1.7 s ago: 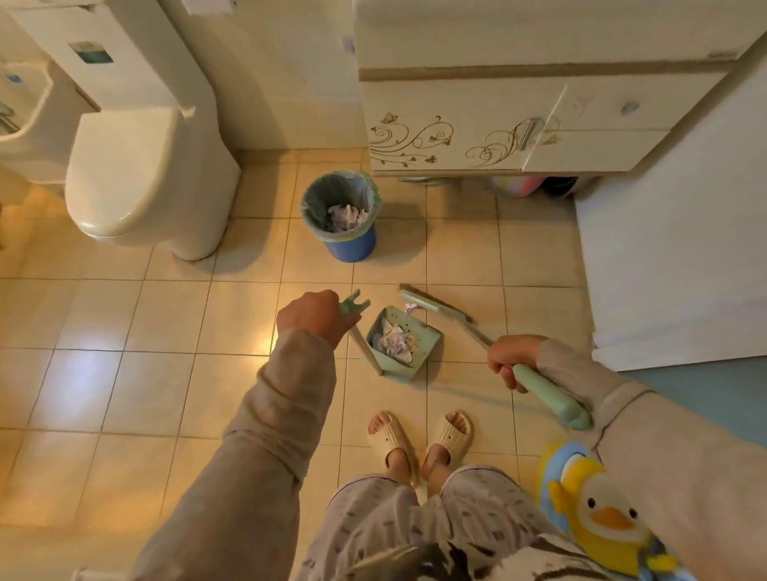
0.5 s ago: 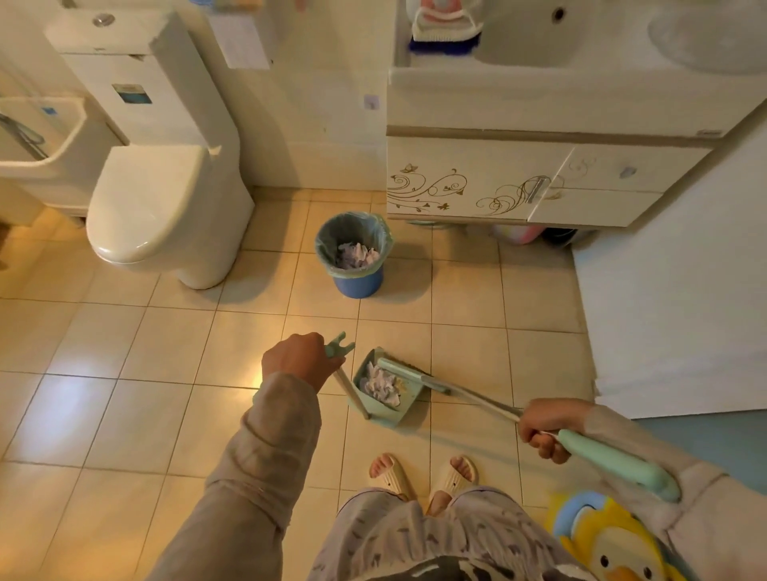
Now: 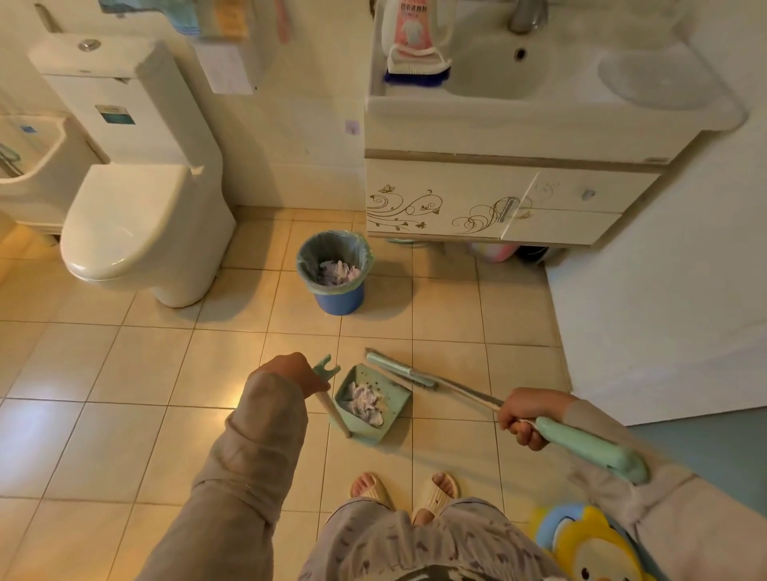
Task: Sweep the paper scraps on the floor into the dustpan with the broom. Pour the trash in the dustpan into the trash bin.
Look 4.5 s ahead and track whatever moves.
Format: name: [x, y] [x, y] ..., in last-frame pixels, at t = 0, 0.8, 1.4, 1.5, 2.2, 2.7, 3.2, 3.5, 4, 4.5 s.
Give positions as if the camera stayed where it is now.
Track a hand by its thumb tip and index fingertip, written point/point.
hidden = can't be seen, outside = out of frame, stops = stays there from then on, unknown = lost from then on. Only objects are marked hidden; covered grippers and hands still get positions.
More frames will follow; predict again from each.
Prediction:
mint green broom: [479, 398] [487, 350] [502, 373] [501, 375] [477, 365] [484, 367] [480, 368] [483, 366] stops
mint green long-handled dustpan: [367, 403] [403, 394] [410, 420] [403, 422] [329, 268] [347, 251] [379, 256] [383, 254] [358, 232] [381, 250]
crumpled white paper scraps: [363, 403] [394, 393] [392, 419] [385, 419] [304, 263] [352, 258] [373, 271] [379, 274] [341, 271] [341, 271]
left hand: [328, 382]/[303, 386] [354, 453]/[347, 434] [374, 505]/[356, 492] [366, 508]/[344, 497] [330, 411]/[305, 388] [361, 413]/[352, 373] [376, 429]/[373, 392] [368, 408]/[370, 370] [344, 385]/[349, 343] [348, 402]/[362, 362]
right hand: [510, 426]/[512, 423] [511, 373]/[506, 370] [516, 404]/[521, 406] [515, 408]/[520, 411] [487, 366]/[494, 371] [492, 376]/[510, 381] [493, 380]/[508, 385] [497, 378]/[510, 381] [489, 388]/[504, 393] [492, 379]/[507, 383]

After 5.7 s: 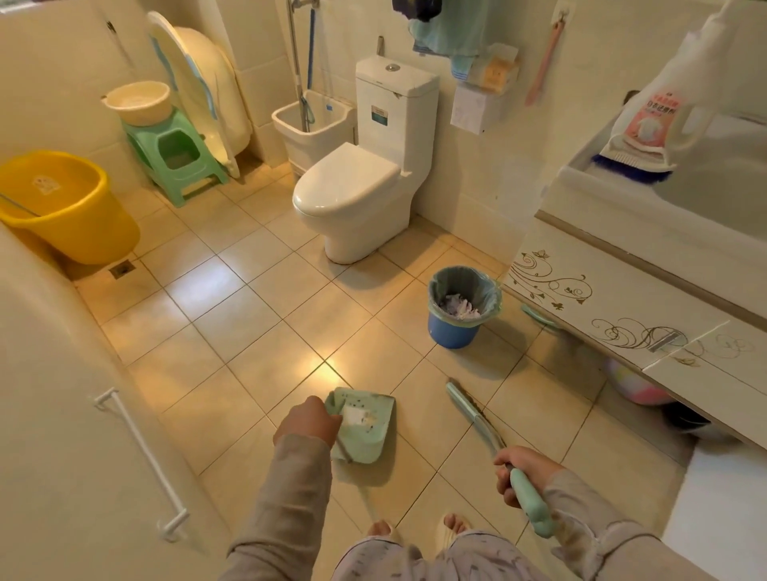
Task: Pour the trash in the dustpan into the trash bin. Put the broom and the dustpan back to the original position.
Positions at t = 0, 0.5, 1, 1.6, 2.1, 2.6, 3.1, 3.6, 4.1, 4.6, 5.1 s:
mint green broom: [495, 440] [479, 444] [491, 424] [394, 342] [324, 323] [283, 279] [216, 195] [182, 171] [175, 140] [178, 98] [170, 97]
mint green long-handled dustpan: [361, 425] [360, 447] [365, 431] [300, 399] [204, 352] [168, 280] [132, 226] [97, 177] [115, 133] [121, 106] [142, 78]
left hand: [335, 414]/[321, 416] [336, 441]/[325, 439] [323, 429]/[313, 440] [240, 442]/[230, 460] [146, 384]/[139, 403] [106, 306]/[101, 323] [74, 244]/[70, 259] [64, 178]/[60, 189] [74, 132]/[72, 143] [98, 101]/[96, 107] [125, 71]/[125, 75]
right hand: [498, 467]/[504, 475] [477, 468]/[484, 474] [494, 432]/[495, 431] [405, 352]/[409, 345] [339, 331]/[334, 321] [292, 282]/[285, 272] [229, 202]/[226, 190] [192, 179]/[187, 168] [181, 147]/[182, 135] [180, 104]/[181, 94] [170, 104]/[168, 94]

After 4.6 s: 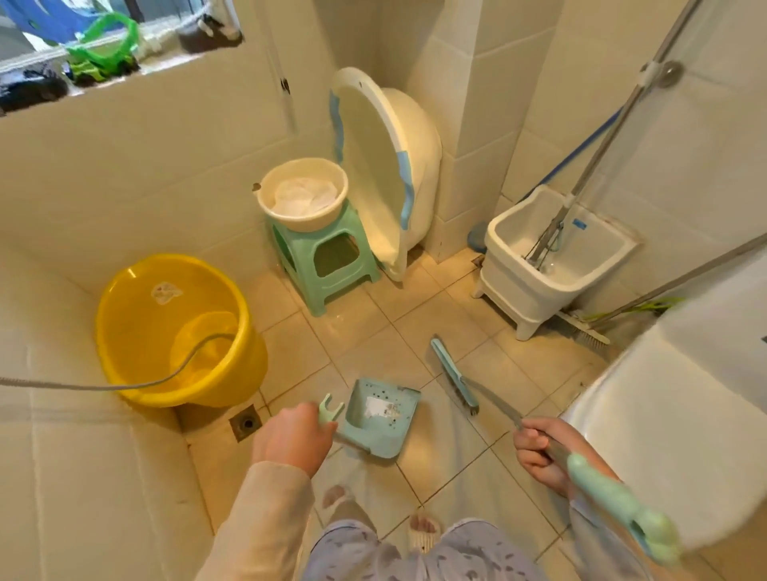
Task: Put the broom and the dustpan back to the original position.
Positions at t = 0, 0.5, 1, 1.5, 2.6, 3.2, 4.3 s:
mint green broom: [509, 413] [461, 356] [524, 289] [590, 244] [715, 179] [710, 194] outside
mint green long-handled dustpan: [379, 417] [389, 267] [477, 232] [577, 203] [686, 188] [704, 182] [736, 175]
left hand: [335, 408]/[325, 411] [366, 278]/[358, 278] [465, 240]/[460, 237] [569, 218]/[575, 217] [705, 197]/[708, 209] [722, 179]/[722, 189] [759, 171]/[761, 183]
right hand: [514, 430]/[531, 424] [467, 391]/[478, 386] [521, 326]/[541, 334] [597, 282]/[615, 280] [709, 220]/[713, 210] [697, 231]/[714, 215] outside

